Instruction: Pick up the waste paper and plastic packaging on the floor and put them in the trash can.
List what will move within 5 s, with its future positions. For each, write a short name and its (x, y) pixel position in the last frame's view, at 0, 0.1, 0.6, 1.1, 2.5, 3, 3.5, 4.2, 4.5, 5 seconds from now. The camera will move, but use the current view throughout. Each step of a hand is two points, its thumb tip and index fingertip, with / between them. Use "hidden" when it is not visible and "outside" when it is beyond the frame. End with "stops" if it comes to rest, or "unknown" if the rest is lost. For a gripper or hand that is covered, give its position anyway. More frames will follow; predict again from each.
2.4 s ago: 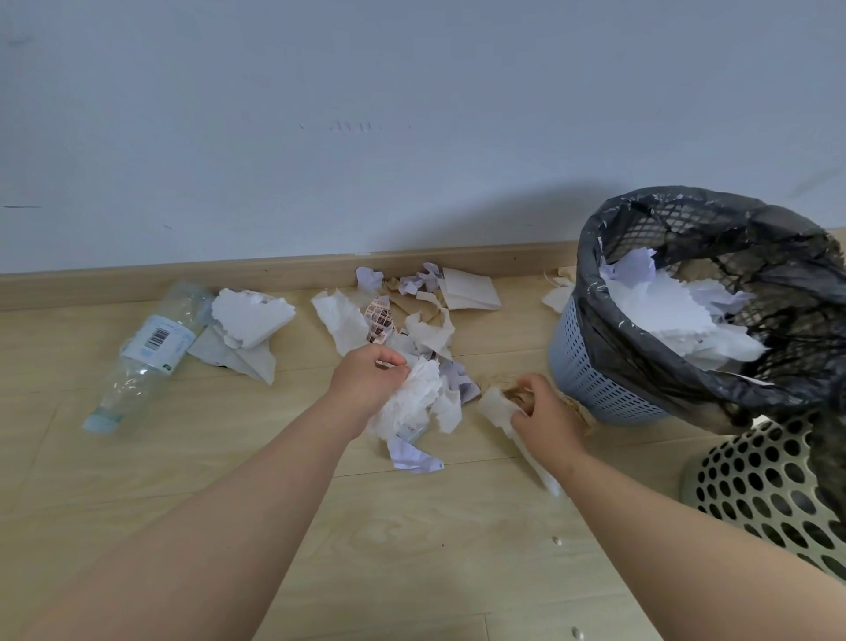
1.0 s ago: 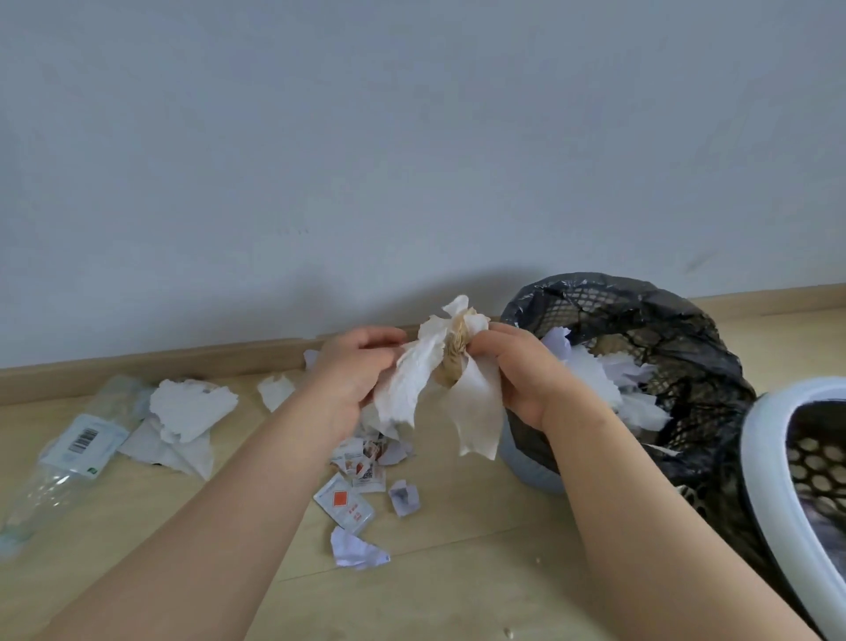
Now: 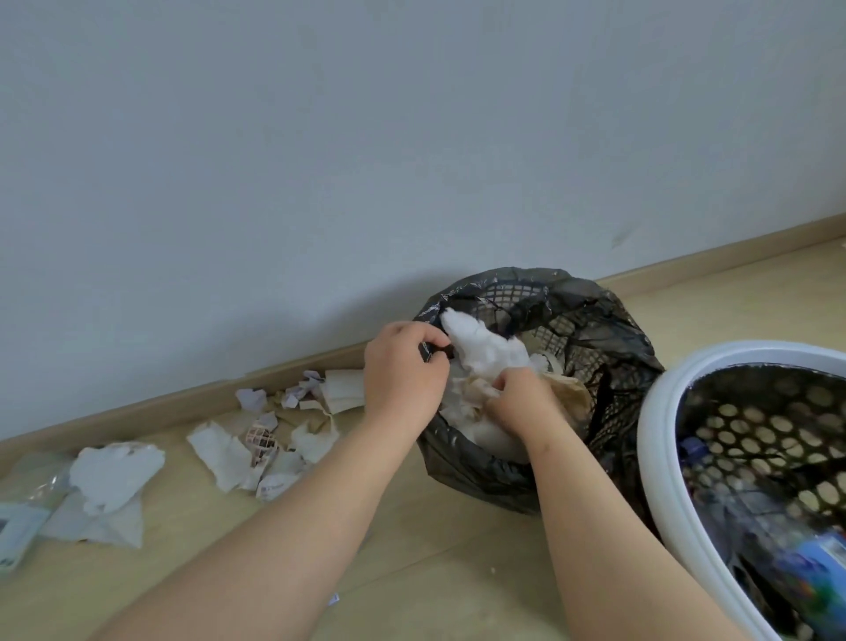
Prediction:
crumpled white tissue: (473, 403) (464, 406) (450, 392) stops
white tissue with brown paper: (553, 397) (548, 401) (516, 419) stops
lavender paper scrap: (333, 599) (333, 599) (333, 599) (333, 599) (277, 506) (310, 540) (273, 514) (270, 446) (283, 386) (440, 335)
small printed paper scrap: (343, 533) (343, 533) (343, 533) (343, 533) (338, 509) hidden hidden (302, 455) (315, 414) (470, 319)
left hand: (436, 347)/(448, 336) (425, 356)/(427, 330) (328, 381)/(329, 368) (279, 563)/(291, 540) (270, 508)/(265, 514) (291, 540)/(298, 536) (256, 531)/(257, 530) (275, 457)/(271, 456) (300, 391)/(292, 392) (393, 366)/(399, 351)
right hand: (494, 394)/(490, 395) (480, 394)/(486, 404) (428, 338)/(432, 318) (362, 549)/(352, 521) (358, 515)/(336, 496) (362, 538)/(364, 537) (378, 537)/(370, 538) (291, 450)/(297, 460) (304, 385)/(311, 390) (470, 318)/(475, 330)

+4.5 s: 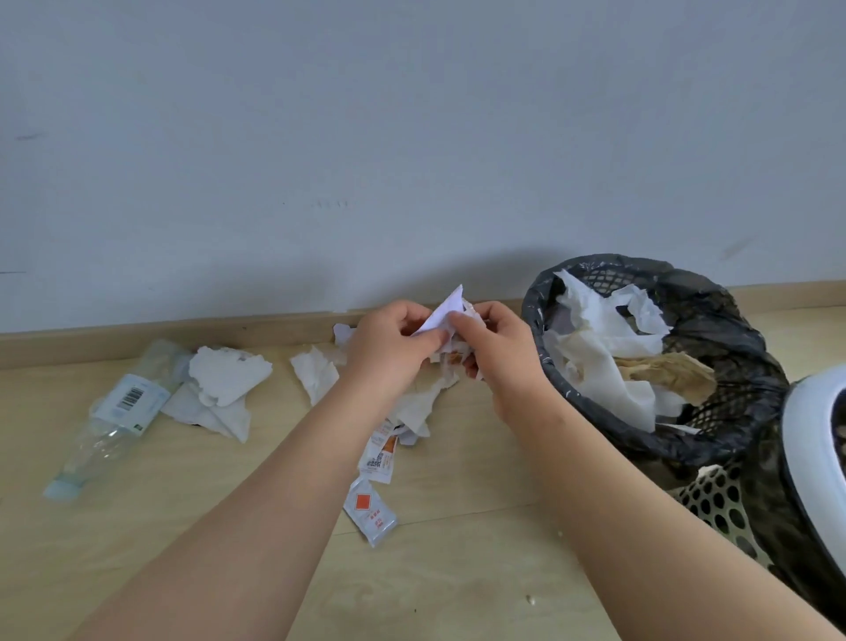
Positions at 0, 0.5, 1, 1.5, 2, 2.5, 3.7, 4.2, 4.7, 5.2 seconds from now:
lavender paper scrap: (446, 313) (610, 294) (588, 349) (568, 397) stops
small printed paper scrap: (460, 346) (628, 288) hidden hidden hidden hidden hidden hidden hidden hidden
cream tissue piece: (420, 400) (420, 400) (420, 400) (420, 400) (420, 400) (420, 400) (453, 465) (467, 471) (443, 479) (446, 438)
small white tissue: (366, 421) (366, 421) (366, 421) (366, 421) (366, 421) (366, 421) (353, 441) (342, 454) (341, 449) (343, 487)
left hand: (449, 324)/(443, 322) (542, 317)/(552, 305) (540, 366)/(543, 342) (479, 353)/(484, 335) (351, 418)/(372, 416) (363, 452)/(367, 428) (350, 475)/(356, 460) (341, 467)/(342, 465) (318, 417)/(324, 414) (361, 450)/(355, 444)
right hand: (451, 319)/(458, 325) (625, 287)/(626, 299) (561, 362)/(549, 369) (542, 345)/(537, 344) (401, 421)/(395, 424) (414, 441)/(402, 419) (464, 469)/(453, 457) (462, 498)/(443, 494) (448, 478)/(441, 468) (457, 426)/(453, 434)

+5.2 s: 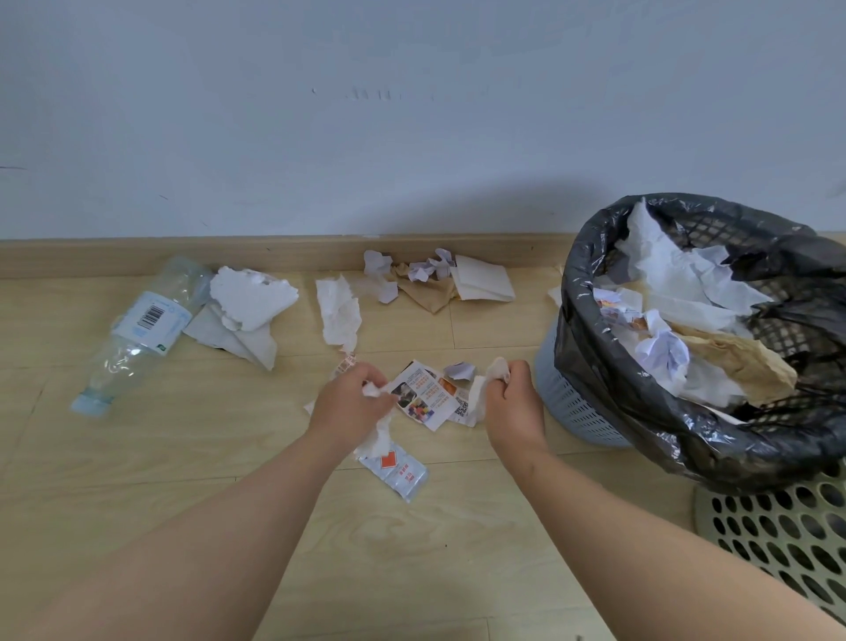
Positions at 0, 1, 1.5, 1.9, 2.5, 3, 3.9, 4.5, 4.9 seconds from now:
sachet with red diamond: (395, 468) (414, 448) (395, 304) (532, 187) hidden hidden hidden hidden hidden
cream tissue piece: (486, 383) (453, 398) (441, 318) (580, 221) (682, 358) (630, 344) (630, 344) hidden hidden
small white tissue: (374, 426) (388, 469) (351, 301) (466, 206) (655, 307) (615, 320) (615, 320) hidden hidden
small crumpled lavender paper: (459, 371) (457, 336) (456, 319) hidden hidden hidden hidden hidden hidden
printed photo leaflet: (430, 395) (430, 395) (430, 395) (430, 395) (430, 395) (430, 395) (430, 395) (430, 395) (404, 395)
brown grid-patterned wrapper: (344, 369) (344, 369) (344, 369) (344, 369) (344, 369) (344, 369) (344, 369) (344, 369) (355, 393)
left hand: (393, 388)/(387, 383) (408, 450)/(402, 427) (386, 302)/(363, 310) (514, 212)/(501, 230) (652, 323)/(629, 306) (615, 276)/(618, 262) (486, 267)/(509, 260) (348, 383)/(364, 339) (349, 414)/(372, 383)
right hand: (499, 371)/(494, 379) (457, 396)/(455, 392) (434, 314)/(443, 317) (584, 212)/(594, 203) (679, 329)/(705, 324) (652, 298)/(651, 291) (602, 241)/(601, 246) (439, 392)/(428, 350) (408, 416)/(408, 396)

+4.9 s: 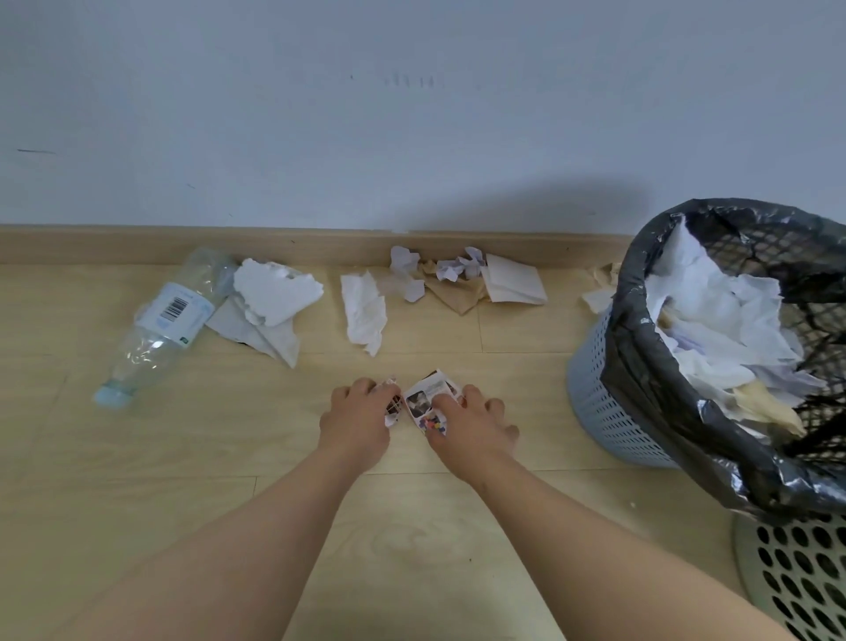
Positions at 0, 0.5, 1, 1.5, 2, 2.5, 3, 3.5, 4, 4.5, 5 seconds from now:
printed photo leaflet: (431, 400) (438, 408) (450, 375) (465, 313) (590, 240) (836, 250) (723, 336) (745, 353) stops
brown grid-patterned wrapper: (391, 406) (391, 412) (413, 358) (441, 303) (584, 221) outside (710, 336) (763, 321) hidden hidden hidden
clear plastic bottle: (168, 322) (168, 322) (168, 322) (168, 322) (168, 322) (168, 322) (168, 322) (168, 322) (168, 322) (168, 322) (186, 322)
left hand: (372, 417)/(396, 384) (392, 419)/(384, 406) (411, 339)/(408, 348) (439, 298)/(422, 285) (553, 244)/(561, 249) (663, 315)/(647, 278) (649, 319)/(642, 279) (509, 271)/(518, 260) (340, 340)/(353, 329) (275, 352)/(271, 338) (207, 351)/(190, 302)
right hand: (433, 422)/(432, 400) (440, 436)/(453, 405) (459, 387)/(451, 371) (457, 328)/(457, 318) (593, 252)/(593, 259) outside (683, 369)/(674, 384) (615, 234)/(588, 224) (434, 378)/(431, 358) (385, 408)/(380, 370) (383, 407)/(378, 367)

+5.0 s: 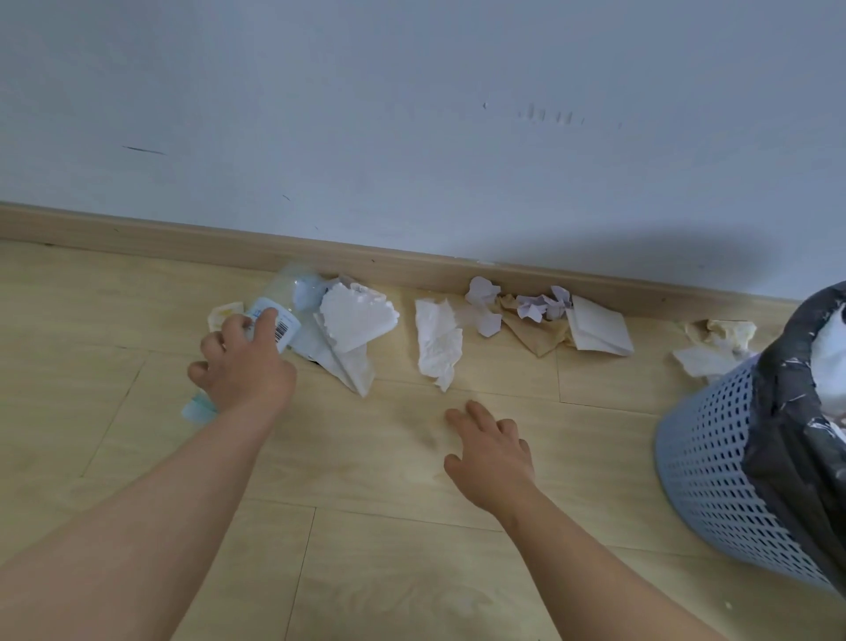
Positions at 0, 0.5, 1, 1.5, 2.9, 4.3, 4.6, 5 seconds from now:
clear plastic bottle: (260, 333) (349, 363) (687, 210) hidden hidden hidden hidden hidden
thick white torn sheet: (357, 315) (357, 315) (357, 315) (357, 315) (357, 315) (411, 342) (421, 356) (447, 419)
grey-white folded tissue: (337, 357) (337, 357) (337, 357) (337, 357) (337, 357) (415, 381) (419, 396) (444, 467)
long white tissue strip: (438, 341) (438, 341) (438, 341) (438, 341) (438, 341) (444, 349) (455, 367) (485, 406)
left hand: (277, 365)/(266, 313) (382, 362)/(347, 371) (720, 161)/(691, 226) outside outside (395, 361)/(398, 330) (396, 361)/(402, 344) (429, 433)/(425, 402)
right hand: (452, 449)/(447, 403) (441, 434)/(454, 400) (720, 266)/(769, 221) unknown

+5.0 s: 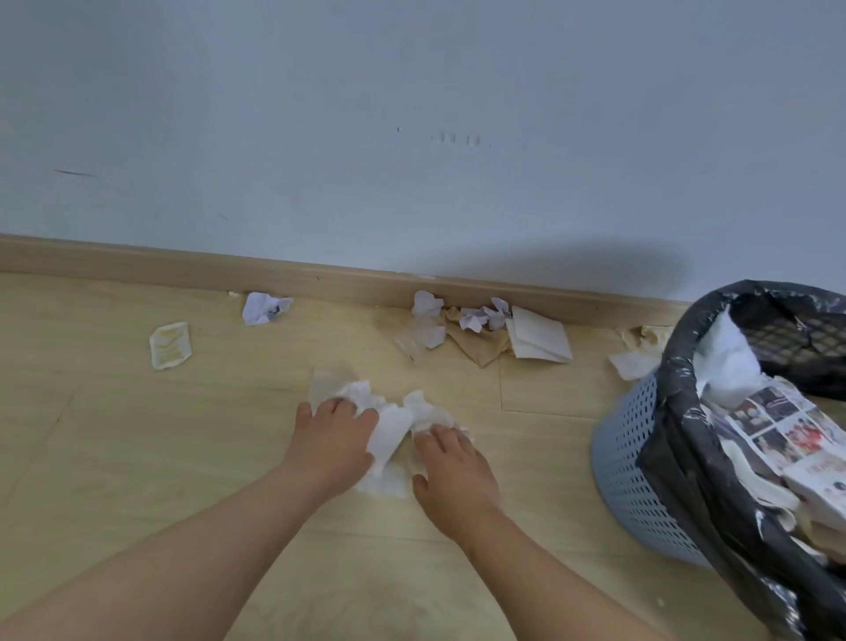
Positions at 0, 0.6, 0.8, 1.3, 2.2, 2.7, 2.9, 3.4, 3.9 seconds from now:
thick white torn sheet: (383, 430) (408, 494) (407, 469) (323, 474) (375, 426) (546, 281) (648, 251) (816, 324) (770, 385)
grey-white folded tissue: (383, 478) (419, 529) (404, 524) (385, 512) (397, 490) (589, 350) (714, 347) outside (810, 516)
long white tissue strip: (427, 416) (504, 558) (502, 583) (439, 468) (418, 431) (668, 274) (838, 272) outside hidden
left hand: (369, 445)/(368, 414) (401, 512)/(391, 479) (408, 484)/(393, 463) (328, 463)/(331, 466) (373, 433)/(360, 437) (561, 298)/(562, 302) (671, 263)/(651, 261) (818, 344)/(771, 292) (773, 425)/(769, 420)
right hand: (422, 464)/(417, 428) (503, 520)/(497, 514) (491, 524)/(497, 531) (448, 445)/(458, 451) (415, 433)/(419, 417) (621, 291)/(624, 274) (735, 269)/(737, 246) outside (814, 446)/(819, 420)

